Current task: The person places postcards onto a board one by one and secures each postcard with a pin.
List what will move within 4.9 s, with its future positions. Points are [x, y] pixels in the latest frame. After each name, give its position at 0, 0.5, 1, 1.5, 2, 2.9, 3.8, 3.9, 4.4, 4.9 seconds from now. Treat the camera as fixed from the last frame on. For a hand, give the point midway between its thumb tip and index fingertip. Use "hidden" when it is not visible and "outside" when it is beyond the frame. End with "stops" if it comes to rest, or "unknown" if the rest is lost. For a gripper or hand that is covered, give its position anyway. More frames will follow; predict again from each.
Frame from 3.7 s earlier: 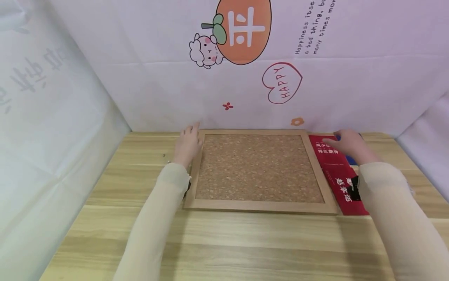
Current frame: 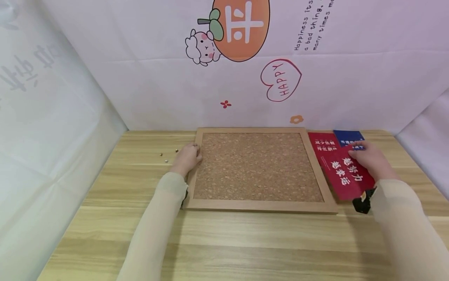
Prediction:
red postcard with large white characters: [347, 173] [321, 164] [293, 156] [268, 154] [248, 159] [228, 163] [218, 167] [217, 167] [214, 168] [213, 169]
right hand: [355, 148] [329, 141] [303, 135] [279, 138] [260, 144] [239, 153] [229, 158] [229, 158] [226, 159] [224, 160]

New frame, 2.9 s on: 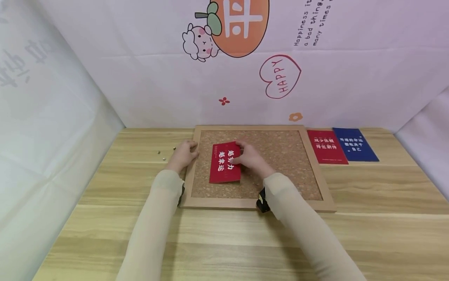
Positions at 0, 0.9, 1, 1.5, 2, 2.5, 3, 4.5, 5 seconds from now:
red postcard with large white characters: [226, 162] [216, 165] [215, 166] [212, 167] [211, 167] [211, 168] [211, 167] hidden hidden
left hand: [202, 147] [202, 147] [202, 147] [201, 146] [200, 145] [188, 143] [172, 141] [172, 159] [171, 158]
right hand: [238, 151] [228, 156] [227, 157] [224, 157] [222, 158] stops

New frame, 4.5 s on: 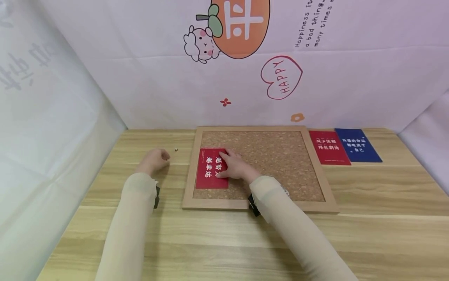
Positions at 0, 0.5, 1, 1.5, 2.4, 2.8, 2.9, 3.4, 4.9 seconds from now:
small round-headed pin: hidden hidden hidden hidden hidden [172, 154] [174, 153] hidden [212, 149]
left hand: [174, 160] [173, 159] [172, 157] [171, 158] [172, 156] [176, 156] [178, 155] [186, 149] [216, 147]

